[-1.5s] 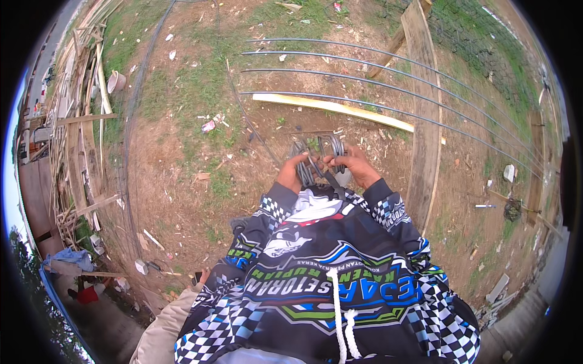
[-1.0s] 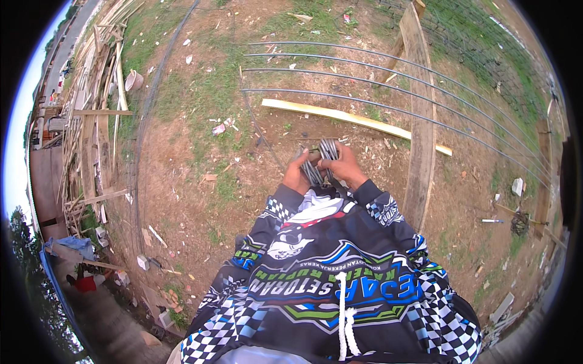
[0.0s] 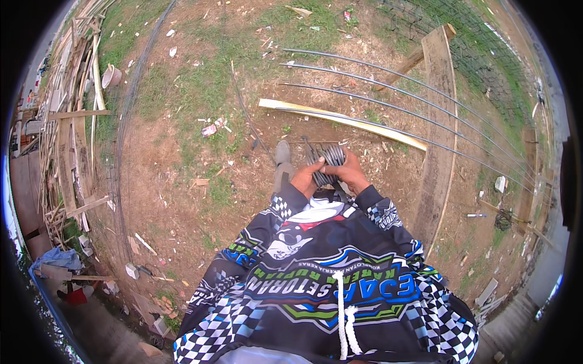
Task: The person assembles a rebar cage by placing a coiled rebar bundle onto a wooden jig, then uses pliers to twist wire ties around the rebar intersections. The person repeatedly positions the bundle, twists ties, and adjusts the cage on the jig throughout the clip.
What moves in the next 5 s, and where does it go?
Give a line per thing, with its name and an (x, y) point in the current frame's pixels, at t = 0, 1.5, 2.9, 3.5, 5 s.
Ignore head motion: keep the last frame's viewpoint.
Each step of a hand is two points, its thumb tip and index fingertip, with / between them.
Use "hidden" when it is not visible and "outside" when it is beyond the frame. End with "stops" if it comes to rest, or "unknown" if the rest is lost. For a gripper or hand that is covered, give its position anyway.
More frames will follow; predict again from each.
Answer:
bundle of rebar stirrups: (326, 164) (252, 137) (268, 89) (266, 81) (375, 97)
long rebar rod: (437, 126) (437, 126) (433, 143) (439, 142) (443, 148)
left hand: (319, 159)/(329, 159) (247, 140)/(254, 137) (293, 130)/(291, 116) (297, 111)/(291, 100) (369, 129)/(356, 104)
right hand: (323, 167)/(331, 150) (288, 142)/(286, 149) (290, 74)/(270, 74) (278, 71)/(263, 74) (383, 100)/(365, 94)

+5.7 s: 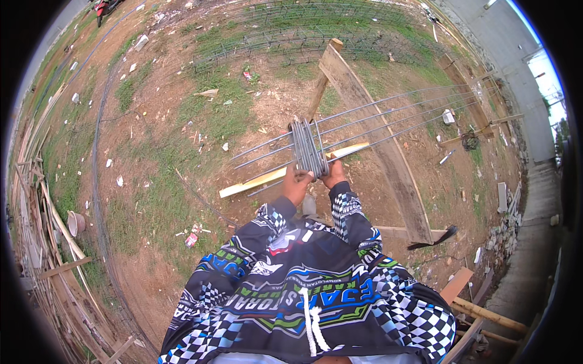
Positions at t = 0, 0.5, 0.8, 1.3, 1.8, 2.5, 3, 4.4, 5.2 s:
bundle of rebar stirrups: (308, 148) (306, 145) (327, 131) (370, 123) (367, 124) (364, 120) (363, 118) (366, 120) (374, 116)
single rebar stirrup: hidden hidden hidden (347, 134) (328, 137) (311, 147) (320, 142) (318, 133) (329, 135)
left hand: (310, 173)/(295, 160) (313, 172)/(313, 172) (342, 157)/(344, 158) (361, 147)/(356, 151) (336, 152)/(336, 156) (320, 162)/(320, 166) (330, 157)/(329, 161) (326, 140)/(319, 147) (330, 130)/(328, 131)
right hand: (331, 156)/(321, 157) (309, 149)/(322, 147) (335, 141)/(344, 137) (366, 133)/(374, 130) (364, 132)/(368, 125) (360, 136)/(366, 131) (357, 140)/(359, 135) (356, 140)/(366, 123) (360, 136)/(367, 124)

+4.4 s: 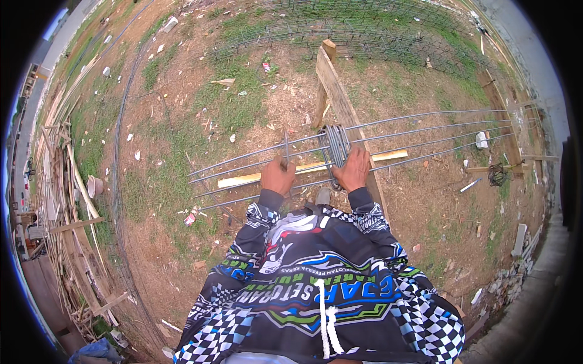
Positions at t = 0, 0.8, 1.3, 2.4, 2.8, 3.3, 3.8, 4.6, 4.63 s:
bundle of rebar stirrups: (336, 150) (338, 148) (379, 145) (391, 139) (394, 142) (392, 140) (395, 141) (458, 131) (458, 131)
single rebar stirrup: (286, 155) (291, 162) (291, 164) (278, 166) (285, 170) (286, 171) (288, 170) (291, 176) (291, 176)
left hand: (292, 164)/(284, 169) (289, 157)/(292, 156) (288, 153)/(291, 150) (274, 166)/(269, 164) (284, 168)/(276, 168) (280, 171)/(273, 169) (282, 178)/(271, 172) (286, 181)/(277, 178) (287, 179)/(278, 176)
right hand: (335, 166)/(352, 148) (338, 163)/(350, 150) (382, 147)/(393, 134) (380, 155)/(384, 148) (374, 162)/(374, 151) (372, 158)/(376, 146) (395, 144)/(400, 130) (412, 143)/(416, 137) (411, 143)/(415, 138)

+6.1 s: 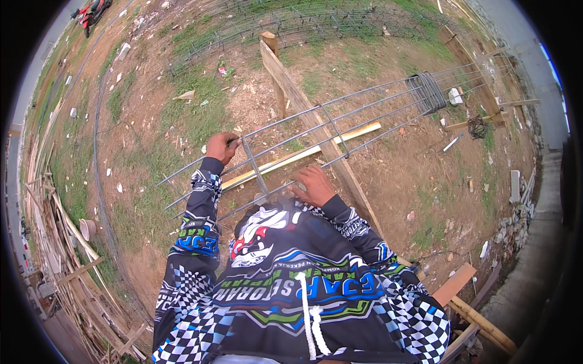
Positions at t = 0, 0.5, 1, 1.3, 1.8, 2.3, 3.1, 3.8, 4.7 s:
long rebar rod: (348, 154) (347, 154) (350, 154) (349, 153) (337, 159) (339, 158) (341, 138) stops
left hand: (239, 142)/(236, 140) (244, 142)/(241, 138) (246, 142)/(250, 133) (240, 142)/(243, 127) (139, 202)/(146, 198) (158, 220)/(174, 201) (224, 191)/(226, 190) (372, 232)/(370, 223) (365, 330)/(363, 328)
right hand: (291, 188)/(293, 178) (292, 187)/(295, 174) (289, 195)/(296, 185) (276, 197)/(281, 182) (281, 195)/(284, 186) (282, 195)/(284, 184) (355, 249)/(362, 252) (403, 253)/(427, 251) (395, 336)/(398, 330)

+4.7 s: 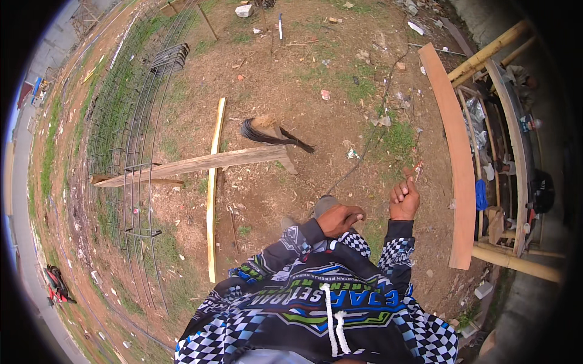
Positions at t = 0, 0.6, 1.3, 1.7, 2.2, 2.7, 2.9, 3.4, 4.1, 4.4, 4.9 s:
yellow-handled pliers: hidden outside outside outside outside outside outside (237, 19) (287, 77) (235, 100) (209, 164)
thin tie wire: (357, 221) hidden hidden outside hidden hidden hidden hidden hidden hidden hidden
left hand: (360, 219)/(362, 219) (402, 140)/(399, 140) (304, 32)/(300, 35) outside (223, 4)/(226, 5) (246, 15)/(241, 19) (255, 17)/(252, 22) (308, 44)/(307, 47) (413, 128)/(413, 131) (412, 129)/(411, 129) (394, 263)/(394, 261)
right hand: (411, 178)/(406, 169) (454, 157)/(451, 152) (335, 0)/(332, 7) outside outside outside outside (230, 25)/(234, 23) (293, 74)/(293, 74) (232, 105)/(228, 108) (204, 151)/(193, 155)

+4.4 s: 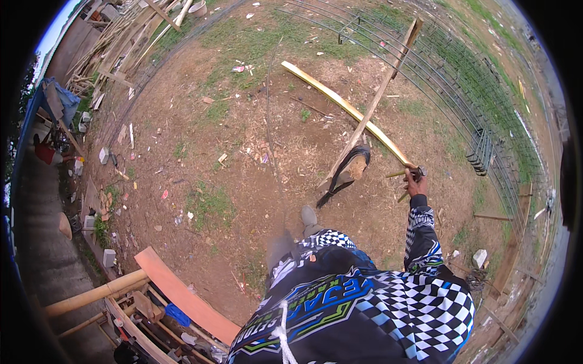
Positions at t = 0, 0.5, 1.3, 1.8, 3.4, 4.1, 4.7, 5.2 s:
yellow-handled pliers: (407, 177) (368, 116) (362, 99) stops
thin tie wire: hidden hidden (313, 30) (330, 21) (324, 48) (339, 52) (342, 50) (346, 53)
left hand: (273, 304)/(274, 304) (187, 203)/(189, 204) (308, 15)/(313, 16) (331, 12)/(335, 9) (320, 34)/(319, 38) (345, 44)/(337, 48) (345, 49)/(338, 52) (346, 50)/(341, 53)
right hand: (405, 172)/(406, 168) (380, 119)/(383, 109) (316, 34)/(314, 34) (328, 27)/(324, 30) (330, 57)/(331, 58) (335, 57)/(337, 57) (340, 51)/(340, 54) (351, 56)/(362, 58)

